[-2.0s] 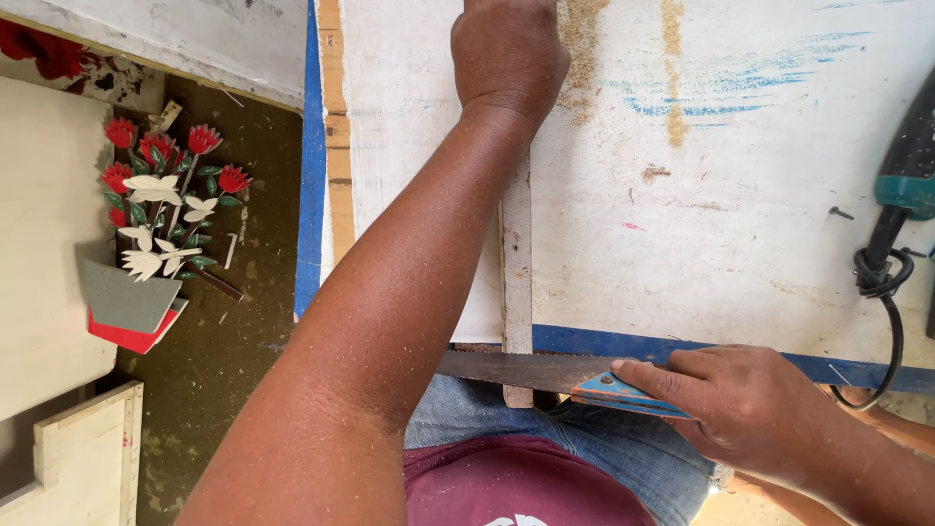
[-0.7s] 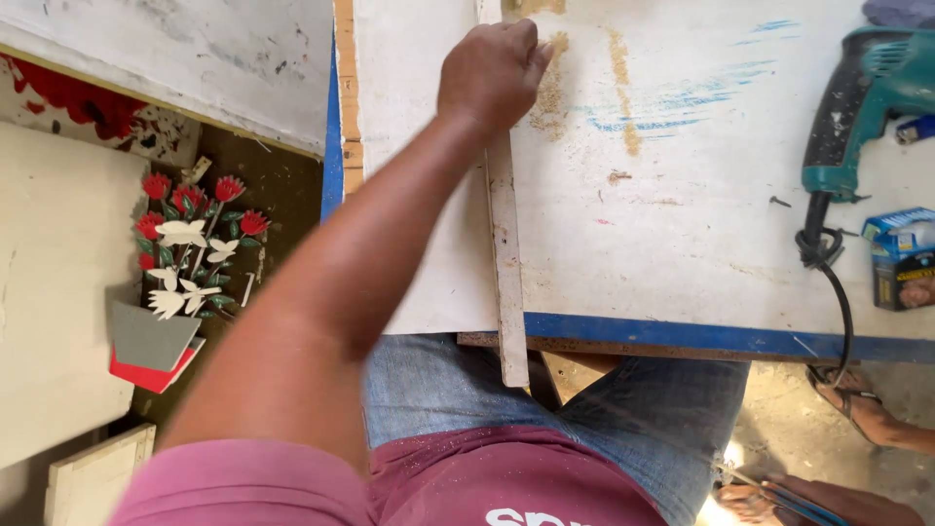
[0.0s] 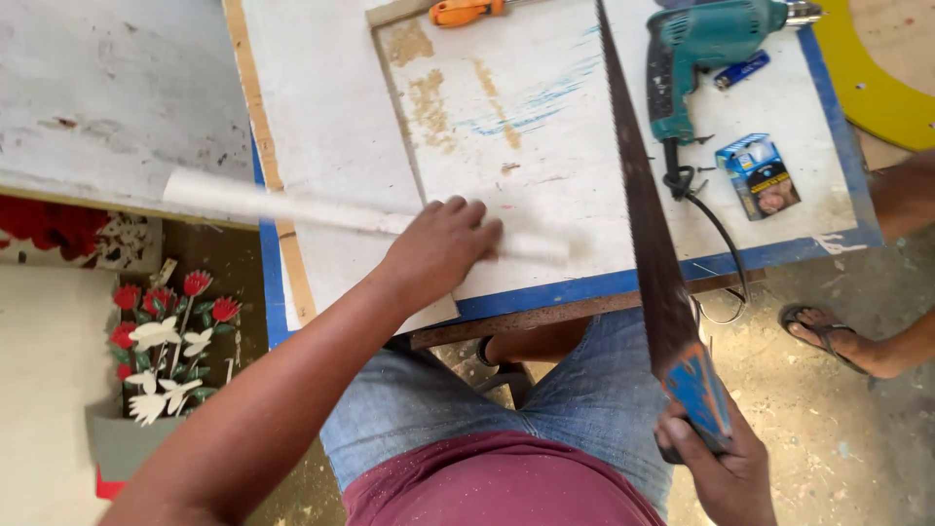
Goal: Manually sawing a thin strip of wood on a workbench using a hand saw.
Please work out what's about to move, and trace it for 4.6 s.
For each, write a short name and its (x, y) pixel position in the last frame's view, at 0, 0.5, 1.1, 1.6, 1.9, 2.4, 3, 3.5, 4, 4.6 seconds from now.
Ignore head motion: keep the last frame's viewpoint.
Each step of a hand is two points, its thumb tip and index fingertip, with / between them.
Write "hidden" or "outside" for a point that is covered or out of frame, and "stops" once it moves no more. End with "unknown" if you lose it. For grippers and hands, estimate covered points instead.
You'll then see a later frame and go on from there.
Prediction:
hand saw with blue and orange handle: (654, 256) (594, 225) (570, 220) (584, 259) (588, 288) (602, 309) (603, 315) (575, 233) (564, 194) (606, 314)
long white wood strip: (373, 221) (403, 246) stops
left hand: (491, 251)/(486, 241) (537, 209)/(524, 199) (552, 193)/(532, 193) (552, 192)/(534, 189) (550, 196)/(534, 190) (552, 192)/(534, 194) (550, 190)/(537, 193) (554, 192)/(535, 193) (548, 194)/(534, 196) (550, 194)/(529, 201)
right hand: (673, 422)/(671, 413) (623, 336)/(640, 295) (600, 330)/(616, 288) (622, 371)/(627, 329) (633, 404)/(640, 363) (645, 429)/(652, 393) (644, 433)/(649, 401) (609, 340)/(613, 299) (601, 295)/(601, 254) (642, 426)/(646, 383)

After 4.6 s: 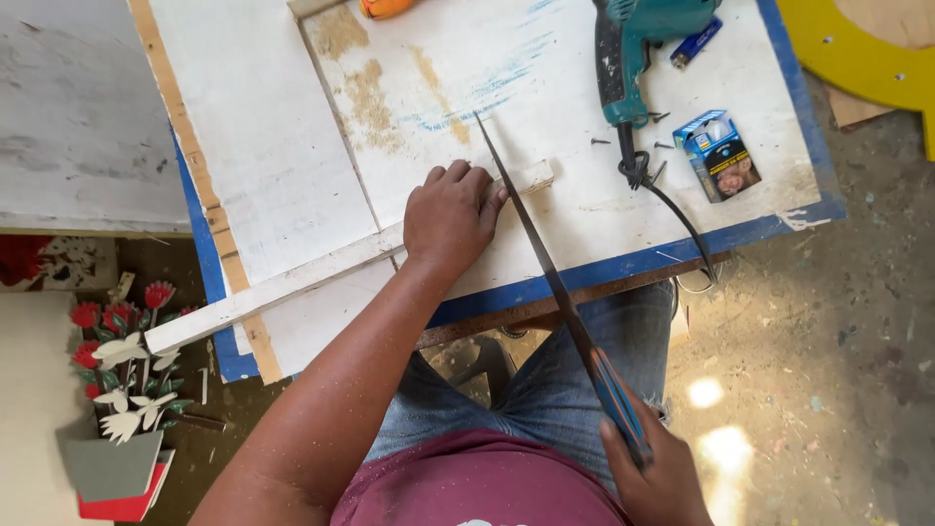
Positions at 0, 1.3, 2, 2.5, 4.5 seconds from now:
hand saw with blue and orange handle: (568, 310) (578, 313) (549, 257) (583, 324) (543, 270)
long white wood strip: (355, 256) (356, 257) (355, 256) (353, 256) (378, 251)
right hand: (607, 424)/(611, 377) (624, 432)/(626, 395) (591, 366)/(589, 318) (625, 448)/(630, 401) (559, 342)/(568, 307)

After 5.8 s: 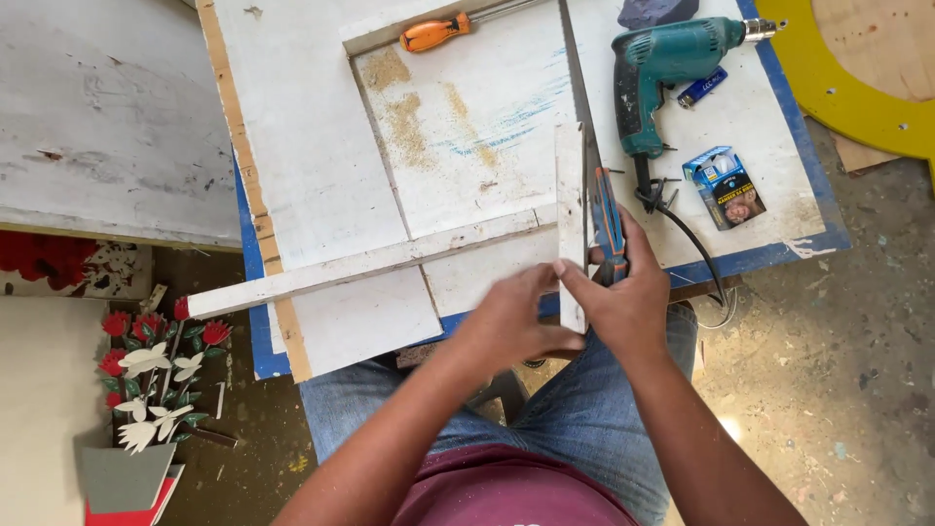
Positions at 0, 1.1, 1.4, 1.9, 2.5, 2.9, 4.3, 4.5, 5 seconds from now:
hand saw with blue and orange handle: (587, 131) (613, 156) (620, 169) (616, 181) (606, 188) (605, 190) (517, 178) (519, 185) (545, 249)
long white wood strip: (387, 259) (418, 229) (429, 230) (407, 253) (394, 272) (414, 274) (371, 235) stops
short white wood block: (571, 226) (531, 182) (524, 177) (484, 190) (475, 192) (488, 192) stops
left hand: (568, 321)/(553, 275) (515, 214)/(506, 190) (537, 205)/(519, 146) (493, 208)/(484, 156) (486, 210)/(475, 173) (515, 210)/(493, 180) (497, 160)/(467, 200) (498, 166)/(467, 201) (503, 168)/(465, 207)
right hand: (565, 261)/(618, 204) (628, 283)/(648, 242) (634, 292)/(656, 252) (630, 304)/(653, 262) (622, 310)/(645, 264) (622, 316)/(642, 269) (557, 298)/(564, 249) (557, 307)/(566, 257) (578, 353)/(584, 308)

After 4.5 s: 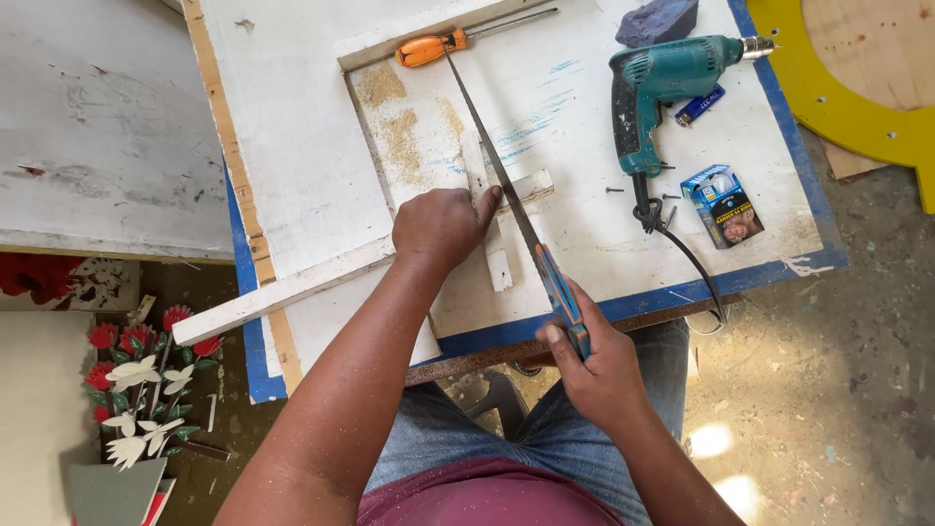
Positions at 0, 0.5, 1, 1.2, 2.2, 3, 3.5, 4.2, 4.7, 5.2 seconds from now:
hand saw with blue and orange handle: (517, 207) (543, 269) (563, 312) (542, 259) (496, 173) (500, 176) (501, 179) (569, 329) (514, 208) (497, 175)
left hand: (495, 187)/(463, 220) (500, 189)/(462, 226) (497, 188)/(462, 229) (497, 188)/(464, 226) (492, 186)/(459, 228) (486, 247)/(485, 177) (506, 229)/(481, 188) (495, 216)/(477, 202) (496, 219)/(476, 207) (505, 218)/(484, 189)
right hand: (556, 332)/(565, 280) (577, 377)/(582, 329) (601, 422)/(608, 371) (580, 363)/(587, 322) (536, 287)/(543, 244) (538, 292)/(544, 246) (538, 295)/(544, 243) (605, 436)/(612, 385) (551, 321)/(556, 275) (547, 296)/(545, 256)

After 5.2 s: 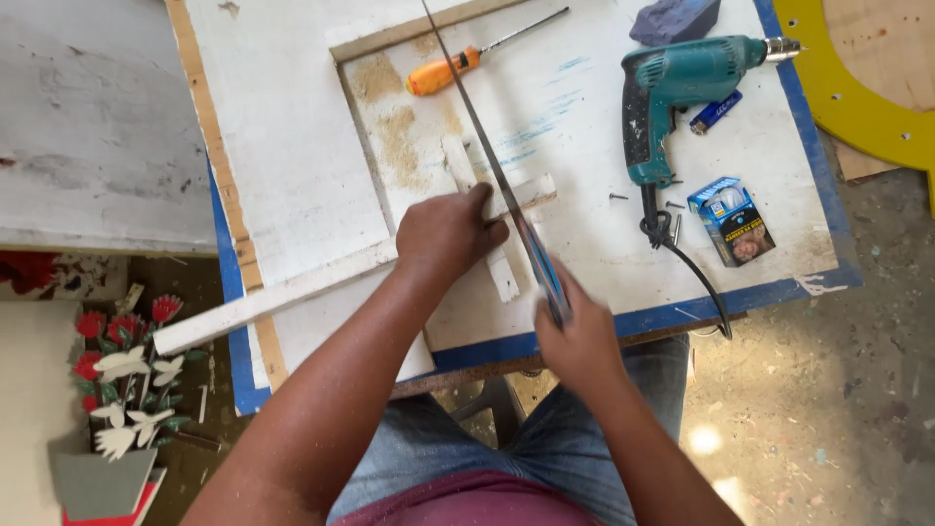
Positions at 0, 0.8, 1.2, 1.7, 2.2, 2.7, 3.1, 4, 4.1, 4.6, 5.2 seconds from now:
hand saw with blue and orange handle: (501, 178) (494, 154) (569, 325) (565, 321) (502, 178) (519, 214) (574, 336) (537, 257) (513, 200) (573, 342) (594, 371)
left hand: (508, 224)/(487, 190) (498, 224)/(481, 211) (500, 220)/(479, 209) (500, 223)/(481, 213) (498, 224)/(481, 212) (502, 224)/(483, 205) (503, 222)/(486, 209) stops
right hand: (549, 311)/(549, 266) (537, 287)/(547, 240) (601, 435)/(609, 389) (589, 423)/(589, 365) (544, 306)/(552, 263) (551, 333)/(558, 293) (603, 442)/(612, 395) (572, 368)/(575, 325) (554, 322)/(556, 279) (603, 446)/(611, 405) (622, 467)/(632, 428)

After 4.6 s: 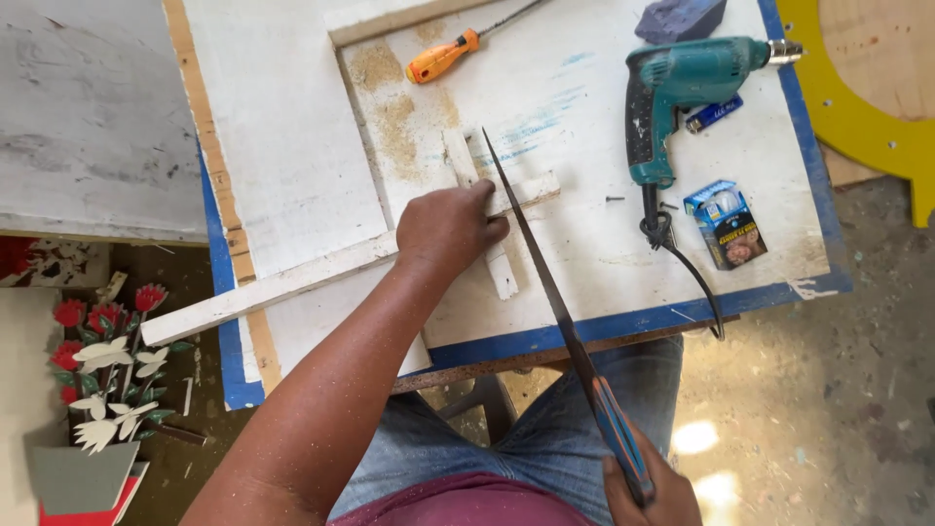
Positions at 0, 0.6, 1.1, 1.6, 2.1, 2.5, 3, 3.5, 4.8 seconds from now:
hand saw with blue and orange handle: (573, 339) (593, 368) (525, 227) (506, 170) (572, 339) (526, 219) (509, 168) (579, 327) (591, 361)
left hand: (502, 220)/(480, 213) (507, 219)/(486, 209) (504, 219)/(484, 194) (502, 218)/(481, 207) (502, 219)/(481, 211) (507, 221)/(485, 198) (501, 220)/(481, 213) (503, 220)/(484, 209) (501, 221)/(478, 216)
right hand: (603, 443)/(610, 402) (621, 464)/(630, 424) (565, 357)/(565, 304) (550, 300)/(555, 255) (609, 441)/(606, 385) (561, 351)/(563, 303) (553, 303)/(556, 261) (612, 429)/(614, 391) (623, 474)/(630, 423)

